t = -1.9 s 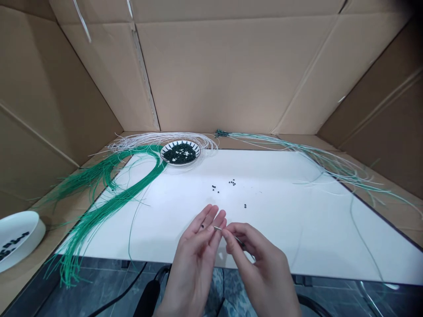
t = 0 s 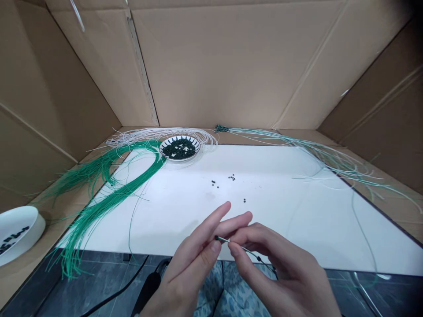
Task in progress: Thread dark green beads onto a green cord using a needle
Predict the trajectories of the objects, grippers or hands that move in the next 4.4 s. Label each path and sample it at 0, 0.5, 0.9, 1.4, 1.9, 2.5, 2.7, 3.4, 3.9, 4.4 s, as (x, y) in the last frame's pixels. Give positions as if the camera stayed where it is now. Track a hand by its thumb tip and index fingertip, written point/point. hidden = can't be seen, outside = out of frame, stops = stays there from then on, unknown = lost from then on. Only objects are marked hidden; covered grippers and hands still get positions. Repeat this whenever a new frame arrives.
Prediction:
thin green and white cord with needle-like tip: (246, 250) (247, 250) (250, 249) (250, 249) (246, 246) (243, 240) (244, 244) (245, 250) (244, 247) (244, 244)
small dark green bead: (217, 238) (218, 242) (219, 246) (218, 247) (217, 240) stops
left hand: (219, 235)/(231, 207) (220, 239)/(229, 204) (223, 243)/(227, 204) (224, 246)/(229, 206) (222, 242)/(232, 207) (220, 236)/(222, 200) (220, 235)/(221, 200) (223, 237)/(224, 201) (222, 236)/(225, 199) (220, 234)/(224, 199)
right hand: (234, 246)/(230, 255) (234, 247)/(233, 258) (236, 245)/(234, 258) (235, 248)/(232, 261) (237, 243)/(235, 256) (229, 237)/(221, 247) (232, 242)/(232, 256) (231, 246)/(226, 254) (229, 242)/(227, 252) (227, 240)/(225, 248)

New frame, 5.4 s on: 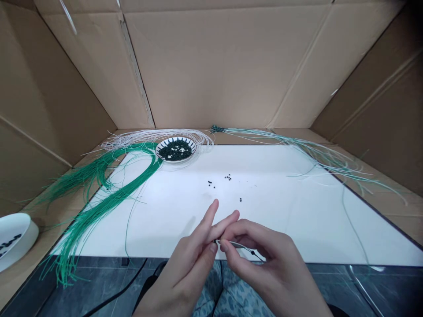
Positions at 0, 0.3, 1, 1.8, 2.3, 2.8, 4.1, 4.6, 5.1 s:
thin green and white cord with needle-like tip: (238, 245) (243, 241) (238, 241) (302, 223) (255, 219) (233, 226) (230, 227) stops
small dark green bead: (215, 240) (223, 234) (248, 249) (259, 235) (265, 226) (242, 232) stops
small dark green bead pair: (241, 200) (241, 200) (241, 200) (236, 206) (231, 212) (209, 213) (207, 212) (206, 214) (208, 222)
left hand: (215, 235)/(219, 199) (221, 234)/(220, 207) (223, 229)/(224, 241) (239, 198)/(247, 204) (236, 206)/(233, 210) (215, 209)/(213, 210) (208, 207)/(208, 208) (211, 209)/(210, 210) (214, 218)/(214, 221)
right hand: (223, 242)/(219, 251) (223, 233)/(225, 244) (243, 243)/(240, 240) (301, 223)/(296, 227) (244, 214)/(247, 222) (220, 222)/(222, 231) (221, 224)/(217, 228) (219, 228)/(219, 235) (218, 224)/(220, 237)

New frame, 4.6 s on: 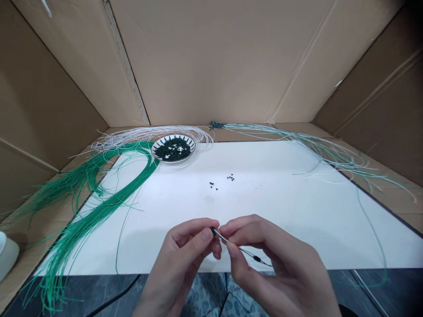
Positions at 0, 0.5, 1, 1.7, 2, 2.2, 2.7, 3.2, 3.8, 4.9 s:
thin green and white cord with needle-like tip: (243, 250) (247, 250) (244, 244) (247, 245) (242, 243) (241, 245) (239, 230) (244, 237) (243, 240) (243, 241)
small dark green bead pair: (213, 230) (216, 240) (215, 235) (218, 238) (215, 232) (214, 230) (219, 225) (214, 222) (215, 225) (214, 231)
left hand: (220, 227)/(217, 224) (224, 237)/(223, 239) (221, 232)/(224, 237) (226, 237)/(226, 239) (224, 229)/(223, 231) (225, 228)/(220, 228) (227, 226)/(221, 224) (219, 220)/(213, 219) (220, 226)/(214, 221) (224, 230)/(217, 227)
right hand: (229, 246)/(230, 258) (229, 242)/(232, 261) (228, 236)/(230, 254) (229, 241)/(236, 256) (229, 236)/(229, 251) (227, 237)/(226, 251) (228, 220)/(233, 239) (224, 229)/(231, 242) (227, 232)/(229, 246) unknown

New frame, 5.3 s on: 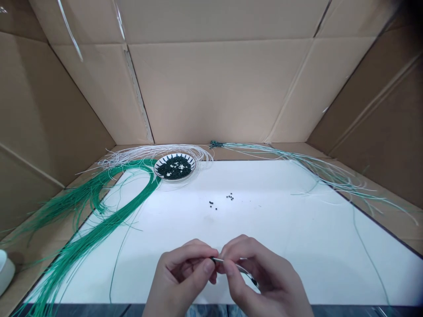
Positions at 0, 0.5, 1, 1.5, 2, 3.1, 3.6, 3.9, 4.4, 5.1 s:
thin green and white cord with needle-like tip: (239, 268) (243, 276) (242, 273) (239, 256) (243, 260) (239, 266) (243, 271) stops
small dark green bead pair: (213, 260) (216, 271) (217, 266) (218, 249) (225, 250) (214, 249) (217, 253) (220, 257) stops
left hand: (222, 261)/(219, 259) (226, 271)/(223, 267) (228, 266)/(224, 263) (220, 249)/(217, 251) (225, 246)/(222, 253) (216, 246)/(211, 240) (222, 250)/(215, 246) (218, 255)/(224, 254) (228, 255)/(218, 251) (225, 254)/(219, 253)
right hand: (224, 261)/(223, 275) (226, 268)/(223, 284) (223, 265)/(223, 283) (221, 251)/(218, 261) (235, 255)/(236, 262) (226, 260)/(230, 270) (228, 264)/(235, 277) (230, 268)/(235, 277) (227, 264)/(230, 273) (227, 265)/(233, 276)

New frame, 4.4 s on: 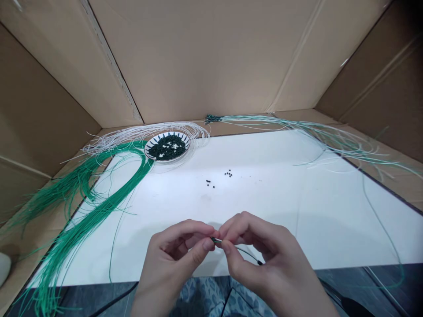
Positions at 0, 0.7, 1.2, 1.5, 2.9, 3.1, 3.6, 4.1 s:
thin green and white cord with needle-like tip: (242, 251) (242, 253) (241, 252) (240, 251) (258, 216) (269, 217) (275, 218) (259, 215)
small dark green bead cluster: (208, 181) (208, 181) (208, 181) (208, 181) (208, 181) (208, 181) (211, 185) (222, 191)
left hand: (222, 237)/(211, 233) (219, 236)/(212, 235) (214, 237)/(212, 234) (215, 235)/(212, 233) (211, 202)/(216, 192) (201, 183)/(211, 184) (206, 186)/(213, 186) (222, 193)/(221, 197)
right hand: (221, 245)/(224, 254) (221, 247)/(228, 258) (221, 248)/(227, 257) (217, 244)/(223, 254) (256, 216)/(256, 228) (270, 214)/(269, 227) (276, 217)/(274, 227) (258, 214)/(255, 221)

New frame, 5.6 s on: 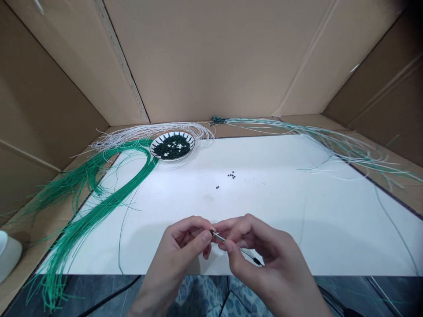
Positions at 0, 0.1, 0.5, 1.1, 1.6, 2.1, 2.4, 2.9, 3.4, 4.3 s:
thin green and white cord with needle-like tip: (241, 250) (241, 250) (242, 253) (244, 256) (246, 259) (251, 266) (250, 265) (249, 266) (250, 267) (242, 241)
small dark green bead cluster: (212, 232) (213, 232) (215, 236) (215, 241) (218, 244) (221, 249) (220, 248) (219, 247) (219, 249) (216, 237)
left hand: (214, 231)/(215, 238) (214, 230)/(214, 237) (218, 233)/(215, 241) (219, 237)/(215, 245) (220, 243)/(221, 251) (224, 248)/(224, 255) (224, 248)/(220, 253) (225, 247)/(220, 253) (225, 249)/(221, 254) (219, 237)/(220, 243)
right hand: (222, 244)/(228, 254) (223, 244)/(228, 254) (226, 249)/(230, 258) (230, 254)/(236, 258) (234, 259)/(238, 262) (238, 265)/(243, 269) (238, 266)/(243, 268) (236, 265)/(241, 267) (237, 267)/(241, 269) (223, 237)/(220, 247)

